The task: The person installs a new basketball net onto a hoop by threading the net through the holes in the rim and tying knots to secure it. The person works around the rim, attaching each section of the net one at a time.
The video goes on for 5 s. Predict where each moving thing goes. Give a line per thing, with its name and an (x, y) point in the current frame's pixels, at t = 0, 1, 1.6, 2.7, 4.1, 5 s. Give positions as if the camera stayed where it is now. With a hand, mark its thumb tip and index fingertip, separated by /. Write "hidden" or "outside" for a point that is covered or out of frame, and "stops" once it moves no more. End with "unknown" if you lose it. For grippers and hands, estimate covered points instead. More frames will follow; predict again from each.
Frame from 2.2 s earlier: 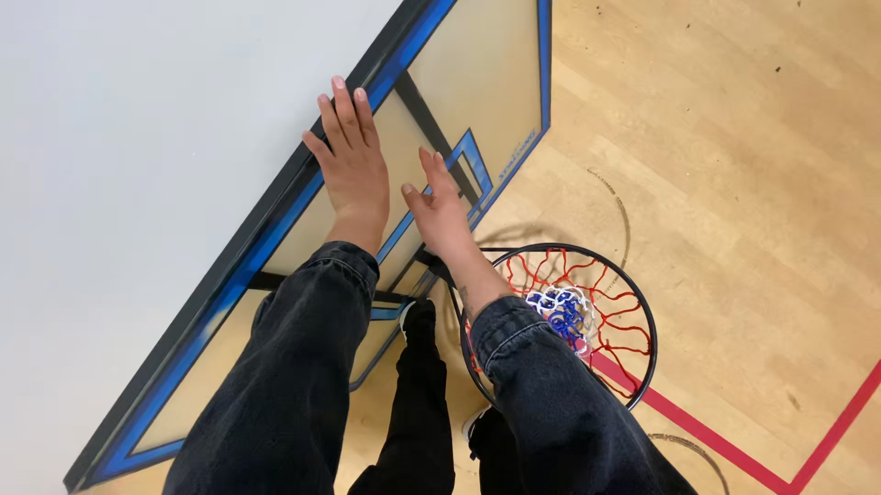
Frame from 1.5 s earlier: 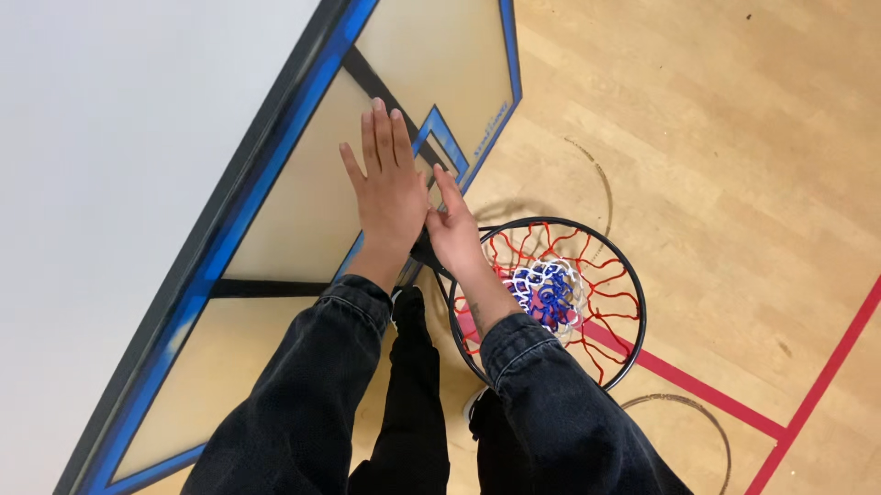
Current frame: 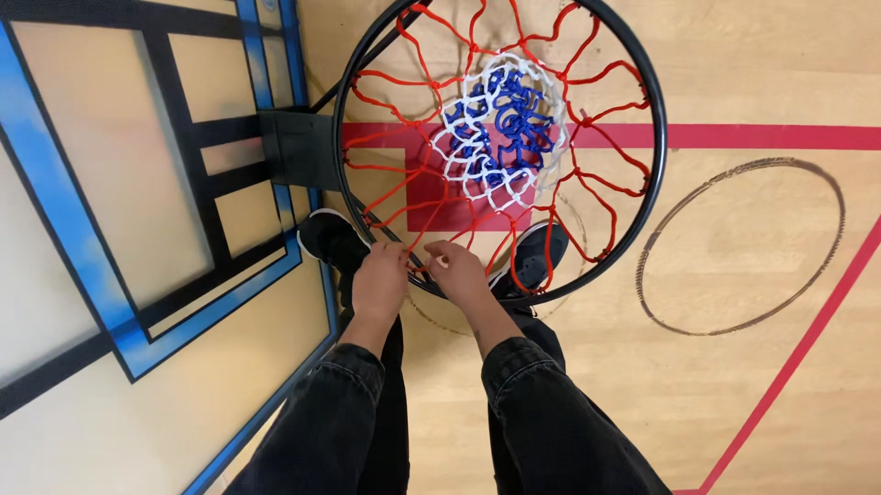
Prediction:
left hand: (407, 262)/(402, 246) (401, 282)/(406, 271) (404, 283)/(409, 274) (412, 286)/(414, 273) (415, 276)/(416, 271) (411, 276)/(413, 267)
right hand: (430, 263)/(426, 248) (427, 270)/(411, 269) (428, 270)/(410, 271) (426, 278)/(412, 274) (420, 278)/(409, 272) (428, 277)/(416, 264)

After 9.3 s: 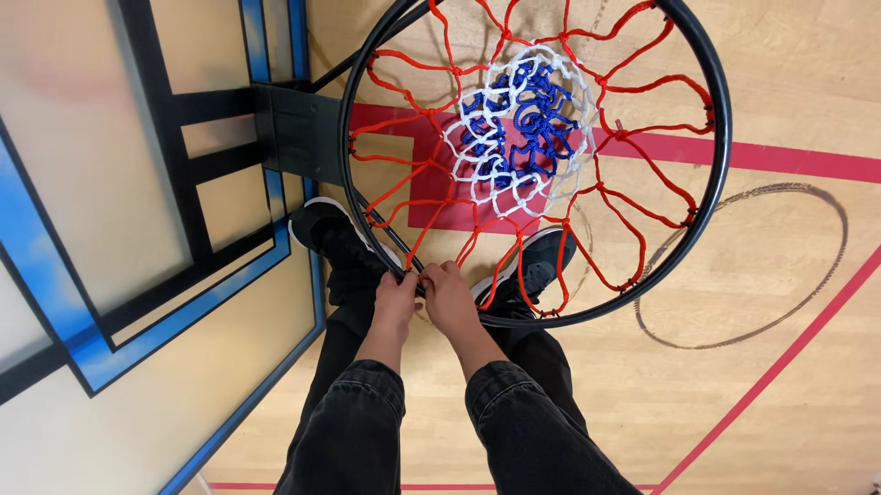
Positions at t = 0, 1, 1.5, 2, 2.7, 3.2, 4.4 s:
red, white and blue basketball net: (519, 132) (519, 133) (520, 133) (522, 135) (527, 141) (533, 144) (520, 139)
left hand: (419, 274)/(411, 278) (415, 272)/(414, 280) (412, 275)/(411, 279) (422, 286)/(409, 280) (426, 288)/(398, 282) (418, 280)/(401, 267) (452, 278)/(447, 261)
right hand: (426, 282)/(424, 279) (429, 285)/(426, 282) (433, 285)/(426, 279) (437, 292)/(424, 275) (451, 276)/(443, 260) (510, 249)/(494, 234) (470, 300)/(471, 296)

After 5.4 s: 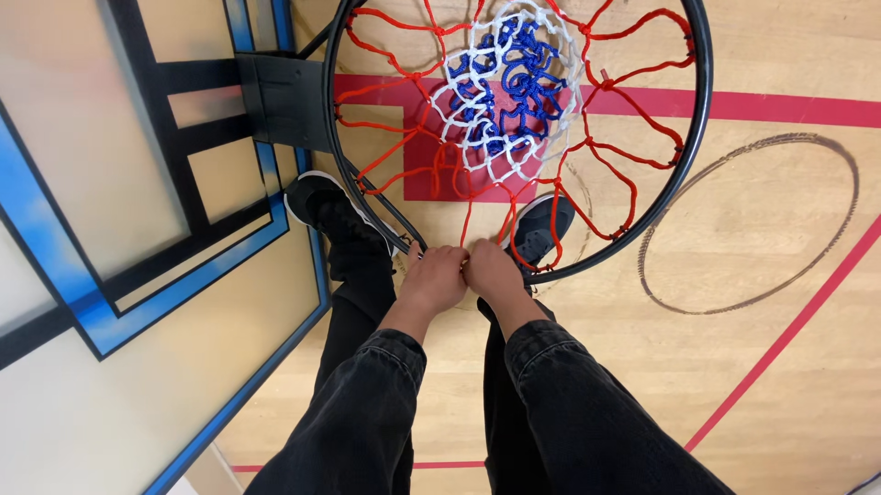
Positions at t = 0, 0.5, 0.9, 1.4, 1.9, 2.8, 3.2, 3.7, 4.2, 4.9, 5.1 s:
left hand: (463, 273)/(464, 261) (472, 286)/(463, 266) (469, 287)/(462, 267) (470, 285)/(460, 265) (469, 284)/(458, 267) (462, 264)/(457, 268) (464, 259)/(457, 265) (464, 259)/(456, 262) (461, 251)/(457, 261) (464, 257)/(465, 254) (464, 249)/(464, 250)

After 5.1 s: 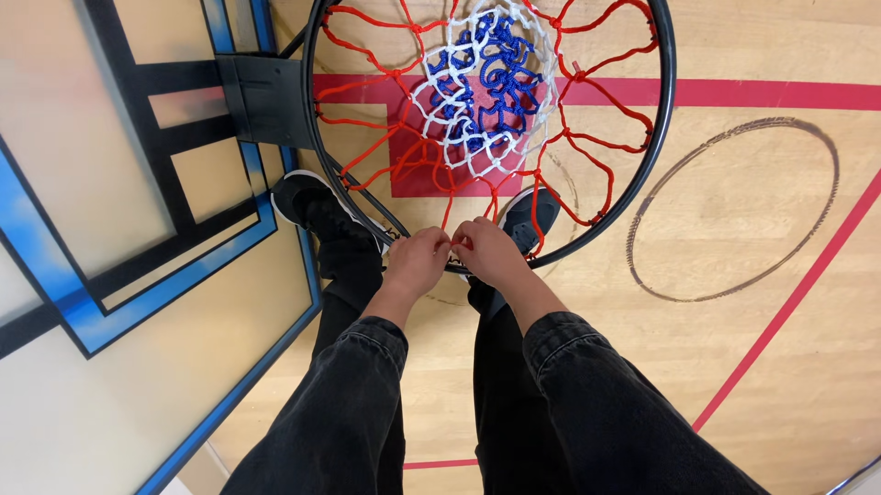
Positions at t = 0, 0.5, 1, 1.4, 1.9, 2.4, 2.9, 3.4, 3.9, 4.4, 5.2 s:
left hand: (447, 244)/(447, 244) (443, 225)/(441, 229) (455, 217)/(443, 229) (454, 216)/(445, 224) (456, 214)/(456, 215) (456, 206)/(458, 201) (453, 206)/(457, 192) (483, 233)/(483, 221) (508, 269)/(507, 251) stops
right hand: (455, 248)/(457, 244) (460, 224)/(457, 219) (463, 213)/(461, 214) (462, 218)/(461, 216) (469, 213)/(470, 217) (488, 202)/(478, 198) (511, 207)/(501, 197) (518, 226)/(514, 228) (521, 254)/(523, 258) (525, 252)/(526, 259) (523, 244)/(524, 255)

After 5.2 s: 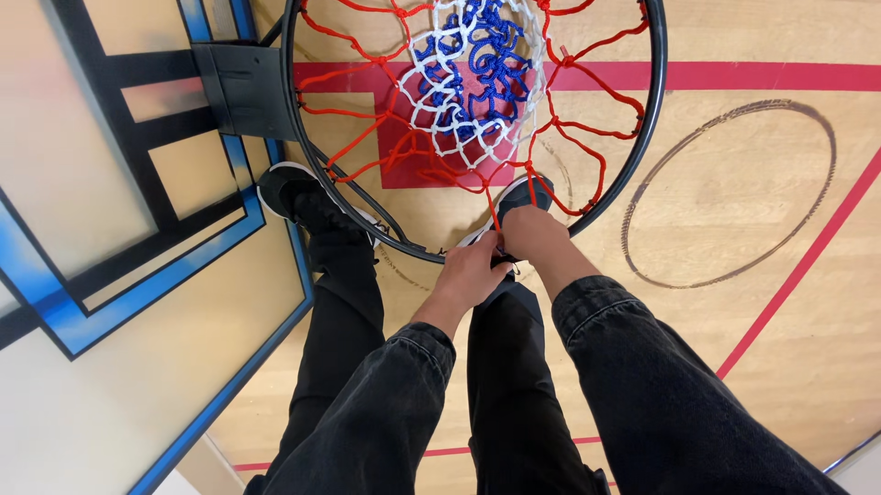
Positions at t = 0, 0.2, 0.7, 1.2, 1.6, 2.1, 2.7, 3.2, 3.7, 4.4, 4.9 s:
left hand: (505, 261)/(502, 243) (506, 261)/(503, 243) (506, 262)/(502, 245) (507, 262)/(500, 246) (507, 255)/(501, 249) (500, 250)/(498, 249) (501, 248)/(499, 256) (502, 250)/(500, 258) (499, 248)/(500, 258) (497, 245)/(493, 247) (453, 207)/(451, 206)
right hand: (513, 235)/(515, 246) (515, 236)/(517, 247) (514, 239)/(518, 246) (506, 247)/(517, 249) (511, 248)/(518, 253) (514, 244)/(522, 261) (517, 250)/(523, 257) (513, 250)/(516, 256) (517, 251)/(518, 257) (505, 235)/(502, 234) (485, 199)/(483, 188)

